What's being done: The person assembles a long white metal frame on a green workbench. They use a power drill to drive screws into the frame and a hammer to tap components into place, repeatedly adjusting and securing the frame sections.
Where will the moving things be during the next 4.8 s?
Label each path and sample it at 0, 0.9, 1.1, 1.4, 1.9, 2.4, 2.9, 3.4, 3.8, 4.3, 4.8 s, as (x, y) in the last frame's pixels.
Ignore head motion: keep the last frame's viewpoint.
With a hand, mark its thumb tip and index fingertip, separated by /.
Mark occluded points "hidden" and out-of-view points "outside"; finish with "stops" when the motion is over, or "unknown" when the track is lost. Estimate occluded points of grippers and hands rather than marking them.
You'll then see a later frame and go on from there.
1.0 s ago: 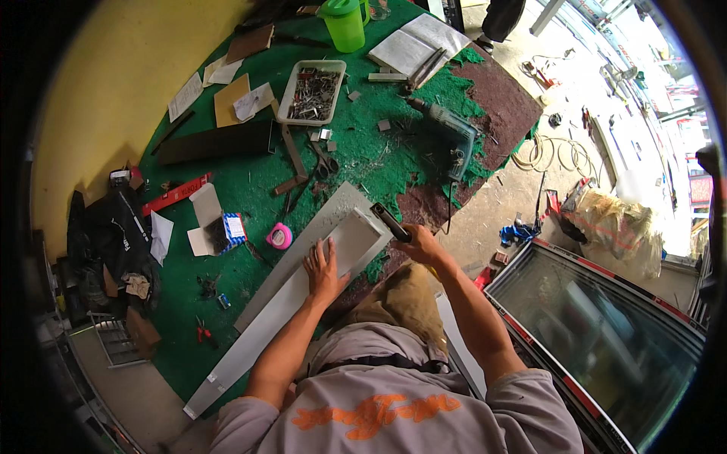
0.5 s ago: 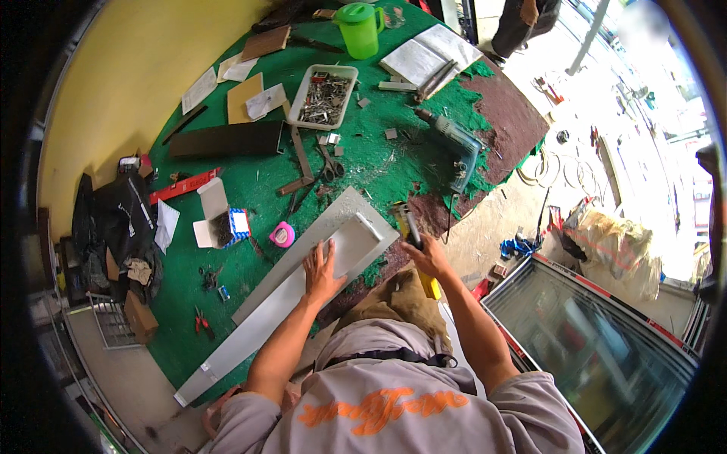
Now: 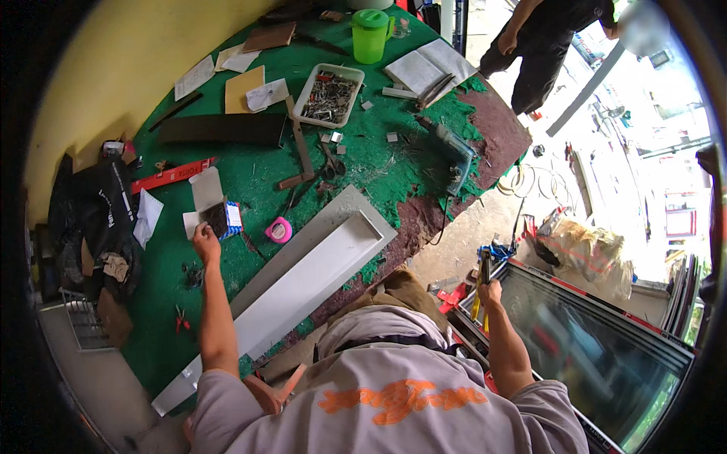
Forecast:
yellow hand rivet gun: (484, 278) (448, 277) (396, 254) (345, 242) (360, 237) (372, 228) (399, 185) (406, 165) (404, 173) stops
small metal rivet: hidden hidden (252, 209) (291, 206) (306, 202) (351, 161) (387, 132) hidden hidden hidden hidden
left hand: (209, 225)/(207, 222) (218, 215)/(218, 213) (251, 212)/(252, 209) (273, 199)/(281, 209) (287, 188)/(292, 204) (321, 182)/(323, 195) (361, 239)/(366, 242) (361, 259)/(334, 221) (360, 267)/(339, 225) (363, 265)/(342, 225) (372, 260)/(347, 221)
right hand: (482, 286)/(482, 286) (452, 292)/(459, 289) (413, 269)/(417, 260) (372, 248)/(369, 247) (384, 243)/(374, 246) (394, 236)/(387, 245) (401, 206)/(389, 208) (398, 179)/(410, 169) (447, 167)/(464, 160) (463, 149)/(453, 152) (473, 169)/(459, 155)

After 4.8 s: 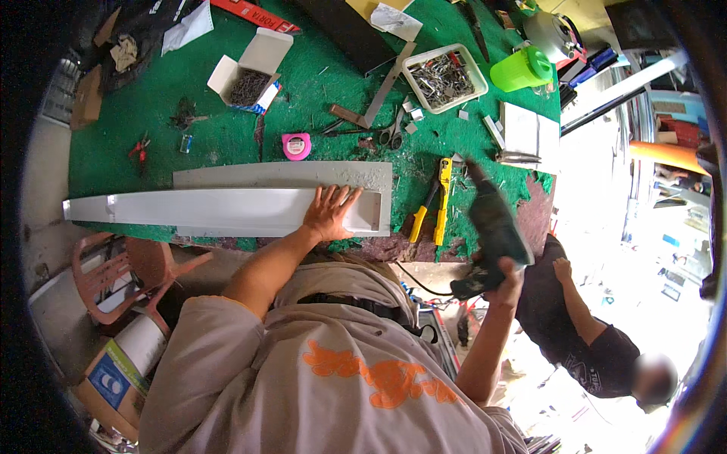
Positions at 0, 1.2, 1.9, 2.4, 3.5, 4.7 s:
teal power drill: (495, 230) (385, 242) (380, 241) (379, 241) (376, 239) (486, 214)
right hand: (501, 262)/(498, 235) (383, 277)/(401, 235) (382, 281)/(396, 235) (382, 278)/(393, 233) (378, 271)/(389, 229) (437, 221)/(465, 216)

